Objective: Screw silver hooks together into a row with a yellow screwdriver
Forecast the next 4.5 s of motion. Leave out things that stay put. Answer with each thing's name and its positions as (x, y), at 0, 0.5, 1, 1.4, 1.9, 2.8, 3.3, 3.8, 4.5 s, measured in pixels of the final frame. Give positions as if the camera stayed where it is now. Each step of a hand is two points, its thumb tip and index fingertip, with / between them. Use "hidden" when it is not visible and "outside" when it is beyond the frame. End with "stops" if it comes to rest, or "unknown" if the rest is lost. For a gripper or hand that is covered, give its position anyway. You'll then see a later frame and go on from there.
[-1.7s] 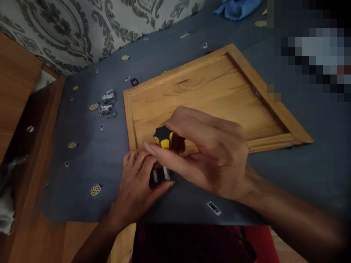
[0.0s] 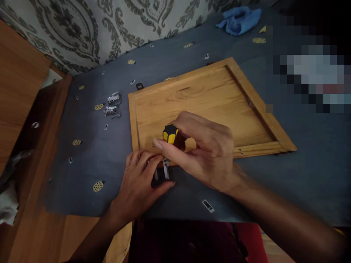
left hand: (172, 178)/(165, 157) (171, 176)/(166, 158) (170, 175)/(165, 158) (168, 181)/(160, 157) (149, 147)/(151, 149) (147, 150)/(157, 146) (156, 155)/(157, 156) (165, 158)/(165, 154) (170, 160)/(170, 161)
right hand: (154, 138)/(173, 150) (153, 138)/(170, 146) (155, 137)/(167, 146) (154, 138)/(171, 145) (154, 137)/(175, 149) (153, 139)/(178, 151) (155, 140)/(177, 152) (154, 141)/(172, 152) (155, 141)/(172, 151)

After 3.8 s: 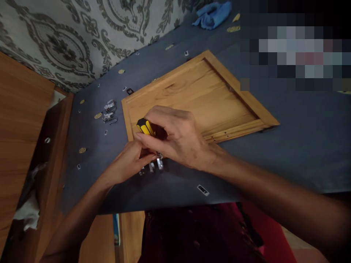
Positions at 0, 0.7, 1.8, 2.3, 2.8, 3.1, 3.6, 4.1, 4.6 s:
left hand: (157, 150)/(158, 148) (161, 151)/(162, 153) (159, 154)/(160, 155) (160, 154)/(162, 151) (161, 153)/(160, 151) (162, 153)/(163, 151) (162, 153)/(164, 152) (161, 162)/(150, 142) (165, 169)/(154, 146)

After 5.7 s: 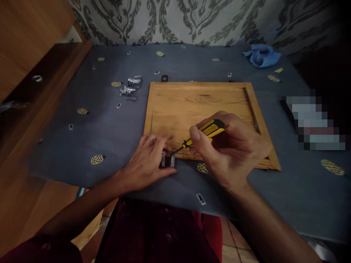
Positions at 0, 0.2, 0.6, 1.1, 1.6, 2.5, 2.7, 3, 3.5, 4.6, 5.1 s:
yellow and black screwdriver: (199, 135) (201, 134) (202, 136) (202, 135) (207, 134) (210, 133) (212, 134) (210, 133) (252, 132) (223, 140) (204, 133)
left hand: (174, 167)/(176, 141) (174, 168)/(175, 141) (173, 168)/(174, 140) (171, 165)/(173, 144) (173, 164)/(170, 145) (172, 162)/(168, 148) (171, 162)/(168, 147) (171, 162)/(169, 145) (171, 163)/(170, 146) (170, 163)/(171, 149) (170, 163)/(169, 150)
right hand: (185, 130)/(198, 140) (188, 127)/(200, 139) (189, 128)/(202, 142) (180, 136)/(198, 138) (193, 138)/(200, 138) (201, 141)/(195, 126) (200, 144)/(206, 134) (200, 140)/(196, 124) (253, 119)/(249, 105) (220, 136)/(221, 125) (202, 133)/(186, 120)

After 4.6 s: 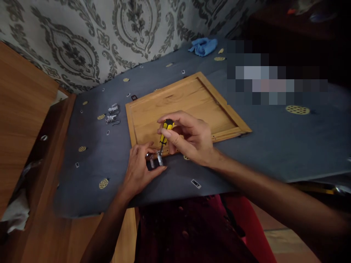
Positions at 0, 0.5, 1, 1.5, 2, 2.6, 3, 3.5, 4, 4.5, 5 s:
yellow and black screwdriver: (165, 134) (148, 135) (147, 137) (160, 130) (155, 134) (155, 135) (155, 135) (159, 133) (157, 133) (158, 133) (154, 135)
right hand: (161, 133)/(160, 125) (143, 137)/(135, 132) (140, 143)/(136, 135) (146, 133)/(163, 126) (144, 136)/(156, 131) (145, 138)/(157, 133) (144, 140)/(160, 133) (146, 136)/(162, 128) (146, 136)/(160, 130) (147, 136)/(162, 129) (146, 143)/(146, 136)

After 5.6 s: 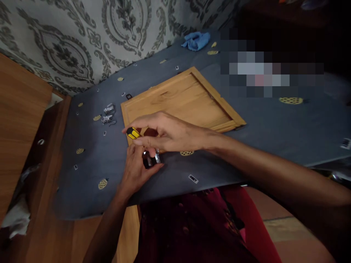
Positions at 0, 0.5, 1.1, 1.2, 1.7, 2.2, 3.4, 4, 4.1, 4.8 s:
yellow and black screwdriver: (136, 137) (148, 127) (148, 130) (147, 133) (144, 137) (146, 133) (144, 137) (143, 137) (146, 134) (146, 134)
right hand: (133, 145)/(136, 144) (132, 131)/(153, 125) (136, 138)/(151, 130) (137, 140)/(144, 130) (136, 147)/(150, 136) (135, 140)/(151, 134) (137, 146)/(148, 139) (134, 149)/(151, 138) (134, 143)/(152, 133) (136, 140)/(151, 134)

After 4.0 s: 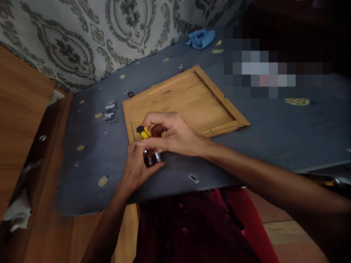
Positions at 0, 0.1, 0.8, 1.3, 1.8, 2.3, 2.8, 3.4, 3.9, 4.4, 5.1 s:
yellow and black screwdriver: (145, 135) (148, 132) (148, 132) (146, 136) (145, 137) (148, 130) (147, 135) (152, 128) (150, 131) (149, 136) (150, 132)
right hand: (136, 147)/(153, 136) (136, 140)/(154, 131) (137, 138)/(153, 132) (138, 146)/(151, 139) (136, 149)/(151, 140) (137, 136)/(153, 132) (139, 143)/(144, 136) (138, 135)/(153, 130) (139, 137)/(154, 134) (138, 145)/(152, 140) (139, 136)/(155, 135)

